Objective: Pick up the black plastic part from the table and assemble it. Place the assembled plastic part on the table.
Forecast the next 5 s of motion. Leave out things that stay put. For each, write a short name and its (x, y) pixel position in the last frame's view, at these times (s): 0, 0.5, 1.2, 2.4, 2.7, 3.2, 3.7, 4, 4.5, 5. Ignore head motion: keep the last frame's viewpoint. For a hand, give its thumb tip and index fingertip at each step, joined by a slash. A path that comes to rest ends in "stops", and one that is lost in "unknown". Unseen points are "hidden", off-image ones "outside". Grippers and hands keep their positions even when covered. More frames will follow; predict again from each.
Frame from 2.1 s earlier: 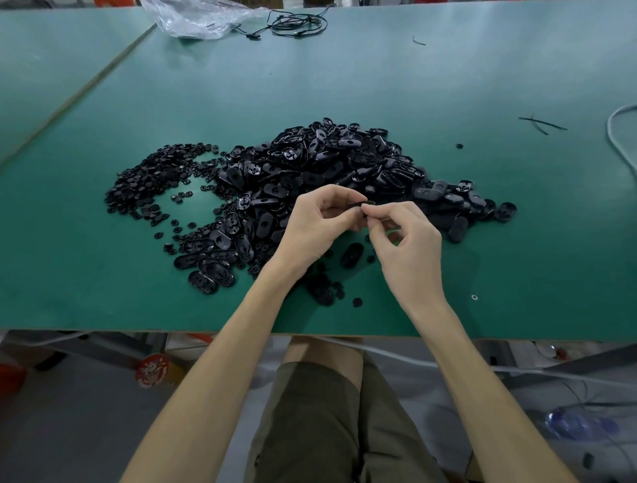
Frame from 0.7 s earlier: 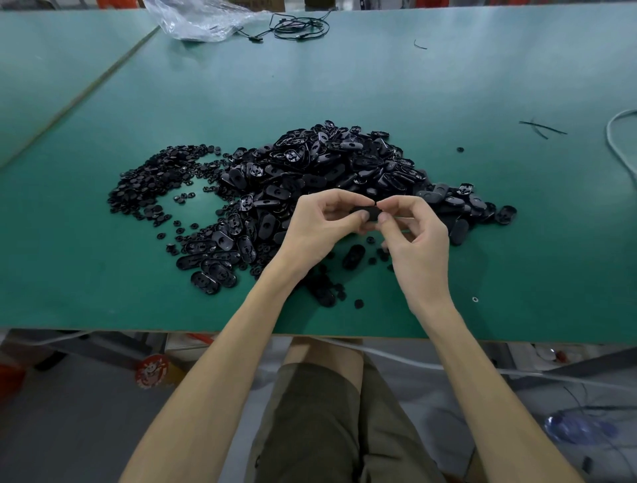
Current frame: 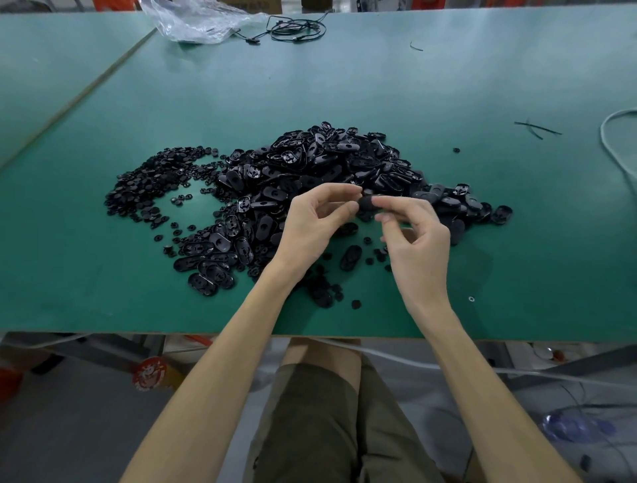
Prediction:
black oval plastic shell: (367, 202) (428, 201) stops
black oval plastic shell: (345, 230) (346, 228) (335, 215) (358, 207) (356, 208) (362, 209) (362, 211) (369, 209) (369, 214) (372, 213)
left hand: (352, 209)/(355, 193) (359, 229)/(364, 214) (346, 215)/(351, 206) (347, 212)/(358, 197) (351, 216)/(356, 196) (362, 220)/(362, 200) (356, 218)/(365, 201) (361, 214)/(367, 200) (368, 221)/(372, 206) (366, 219)/(369, 205)
right hand: (388, 217)/(376, 198) (417, 220)/(436, 192) (363, 232)/(369, 224) (375, 220)/(370, 204) (375, 218)/(372, 209) (380, 209)/(376, 217) (380, 215)/(373, 208) (384, 216)/(383, 209) stops

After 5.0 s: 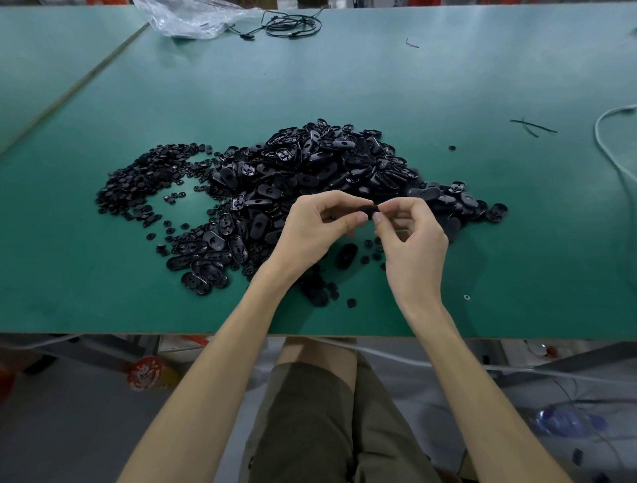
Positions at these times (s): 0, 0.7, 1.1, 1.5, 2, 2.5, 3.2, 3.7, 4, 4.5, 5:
black oval plastic shell: (368, 211) (372, 211) (365, 215) (357, 215) (359, 216) (420, 190) (424, 197) stops
black oval plastic shell: hidden hidden hidden hidden hidden hidden (319, 198) (339, 185) (351, 194) (352, 207) (346, 200)
left hand: (362, 217)/(365, 203) (357, 215)/(362, 206) (358, 219)/(363, 210) (353, 221)/(359, 214) (356, 220)/(360, 211) (357, 213)/(352, 186) (332, 194)/(337, 181) (331, 192)/(325, 177) (342, 197)/(340, 180) (344, 203)/(349, 193) (346, 203)/(349, 184)
right hand: (378, 214)/(380, 208) (371, 212)/(387, 203) (372, 217)/(375, 213) (366, 218)/(367, 215) (374, 220)/(362, 214) (406, 215)/(423, 183) (385, 221)/(398, 191) (366, 230)/(367, 223) (373, 219)/(374, 208) (380, 211)/(378, 209) (376, 213)/(374, 207)

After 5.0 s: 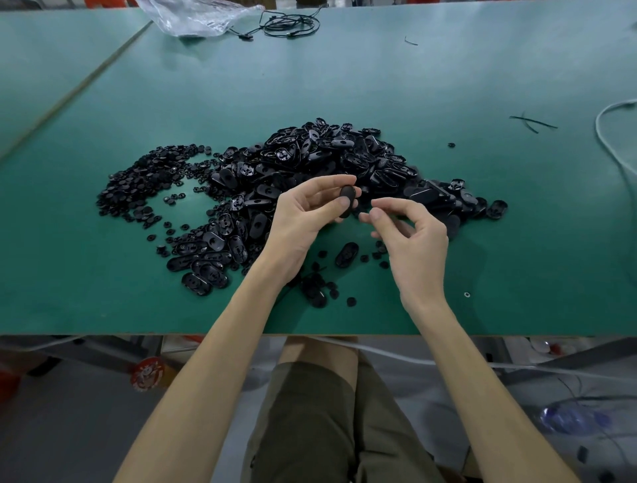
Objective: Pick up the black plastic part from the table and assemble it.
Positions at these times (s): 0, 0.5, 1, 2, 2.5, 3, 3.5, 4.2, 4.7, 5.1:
black oval plastic shell: (346, 199) (345, 202) (353, 203) (368, 206) (368, 211) (368, 211) (370, 210) (368, 213) (359, 208) (362, 210)
left hand: (346, 202)/(349, 182) (347, 215)/(350, 186) (353, 215)/(355, 189) (360, 214)/(363, 201) (363, 220)/(366, 205) (361, 218)/(365, 205) (365, 218)/(368, 206) (357, 213)/(365, 207) (344, 216)/(350, 203) (353, 215)/(357, 207)
right hand: (377, 211)/(375, 205) (375, 214)/(373, 207) (376, 216)/(370, 208) (377, 212)/(382, 207) (378, 213)/(382, 210) (378, 212)/(380, 208) (380, 211)/(384, 207) (382, 213)/(381, 211) (375, 220)/(371, 189) (378, 212)/(381, 190)

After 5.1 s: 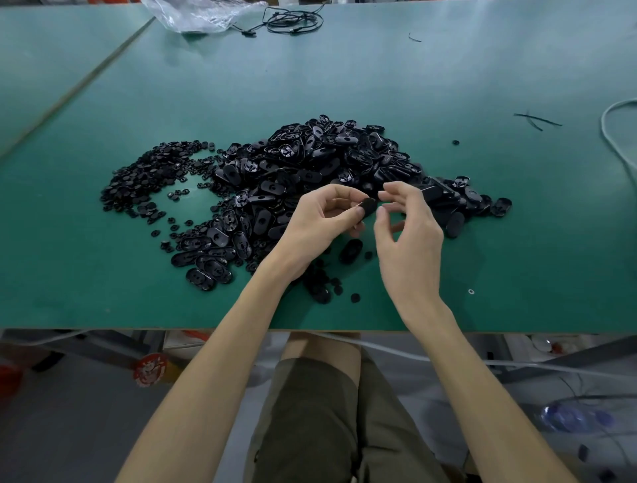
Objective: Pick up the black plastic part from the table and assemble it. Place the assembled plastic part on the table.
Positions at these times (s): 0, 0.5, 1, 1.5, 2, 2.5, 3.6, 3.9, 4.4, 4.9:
black oval plastic shell: (366, 207) (364, 211) (366, 208) (368, 203) (428, 191) (434, 182) hidden hidden hidden hidden
black oval plastic shell: hidden hidden hidden hidden hidden (336, 206) (335, 180) (333, 173) (358, 187) (348, 194)
left hand: (357, 213)/(361, 204) (353, 219)/(360, 209) (357, 213)/(361, 201) (358, 209)/(362, 194) (341, 214)/(349, 178) (348, 217)/(348, 186) (327, 189)/(327, 178) (326, 180)/(328, 171) (352, 192)/(354, 176) (347, 191)/(350, 175)
right hand: (383, 210)/(385, 187) (372, 215)/(371, 204) (379, 214)/(372, 203) (384, 216)/(371, 197) (409, 215)/(447, 176) (417, 209)/(448, 173) (328, 252)/(330, 240) (333, 249)/(339, 246) (369, 212)/(363, 206) (384, 204)/(372, 198)

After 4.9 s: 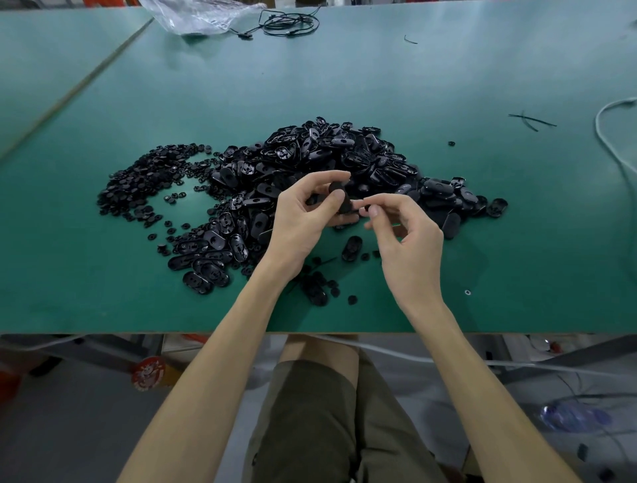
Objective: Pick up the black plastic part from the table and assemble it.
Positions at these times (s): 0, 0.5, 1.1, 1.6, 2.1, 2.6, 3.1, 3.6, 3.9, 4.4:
black oval plastic shell: (341, 198) (357, 199) (361, 204) (365, 209) (366, 209) (361, 210) (363, 212) stops
left hand: (340, 194)/(344, 180) (346, 201)/(351, 190) (350, 208)/(355, 196) (360, 216)/(364, 203) (360, 216)/(364, 206) (348, 212)/(357, 199) (355, 215)/(361, 208) (357, 217)/(363, 209) stops
right hand: (376, 208)/(365, 201) (381, 209)/(373, 203) (373, 213)/(372, 208) (377, 211)/(375, 207) (377, 211)/(377, 209) (373, 215)/(361, 202) (374, 213)/(368, 201) (376, 213)/(376, 206) stops

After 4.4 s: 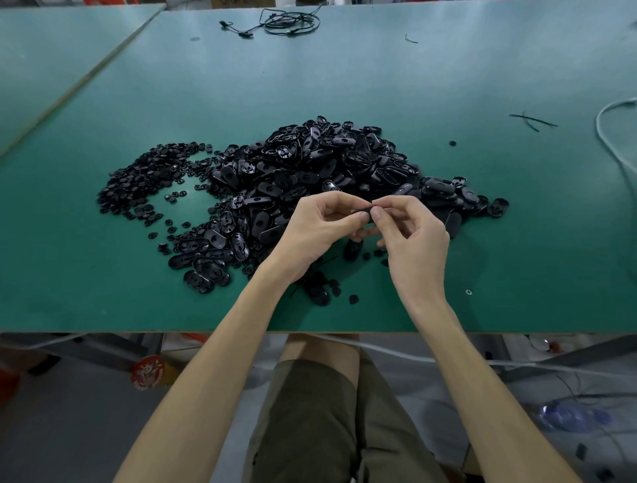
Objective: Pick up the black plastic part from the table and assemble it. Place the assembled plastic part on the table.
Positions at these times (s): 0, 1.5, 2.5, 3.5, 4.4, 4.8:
black oval plastic shell: (366, 212) (366, 205) (426, 189) stops
black oval plastic shell: hidden hidden (340, 219) (297, 165) (325, 176) (334, 181)
left hand: (363, 218)/(364, 211) (355, 211)/(358, 198) (352, 226)/(356, 218) (300, 168)/(306, 163) (319, 173)/(335, 170) (328, 185)/(348, 184)
right hand: (377, 211)/(375, 207) (385, 214)/(371, 200) (371, 218)/(364, 207) (305, 261)/(316, 249) (354, 215)/(352, 213) (371, 209)/(368, 202)

